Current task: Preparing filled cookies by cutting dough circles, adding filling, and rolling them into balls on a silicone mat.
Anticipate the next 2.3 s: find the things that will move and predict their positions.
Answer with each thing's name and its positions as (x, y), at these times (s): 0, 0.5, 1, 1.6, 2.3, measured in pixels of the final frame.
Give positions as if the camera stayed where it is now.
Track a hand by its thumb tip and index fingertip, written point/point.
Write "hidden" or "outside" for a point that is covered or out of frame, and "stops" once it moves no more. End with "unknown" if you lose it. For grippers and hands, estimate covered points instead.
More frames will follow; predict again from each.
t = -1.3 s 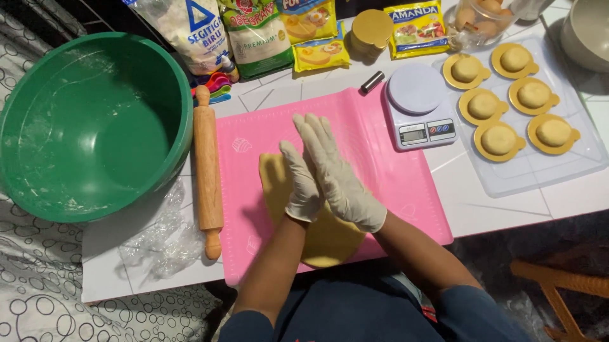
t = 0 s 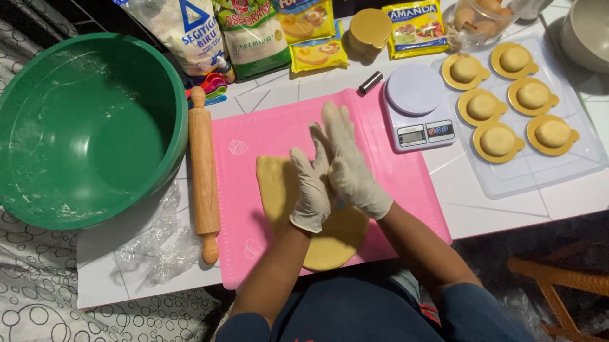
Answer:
left hand: (300, 137)/(312, 121) (279, 141)/(308, 121) (289, 133)/(311, 124) (287, 140)/(316, 118) (288, 151)/(307, 126)
right hand: (317, 183)/(309, 123) (308, 176)/(313, 118) (309, 178)/(307, 124) (315, 180)/(308, 122) (340, 154)/(334, 108)

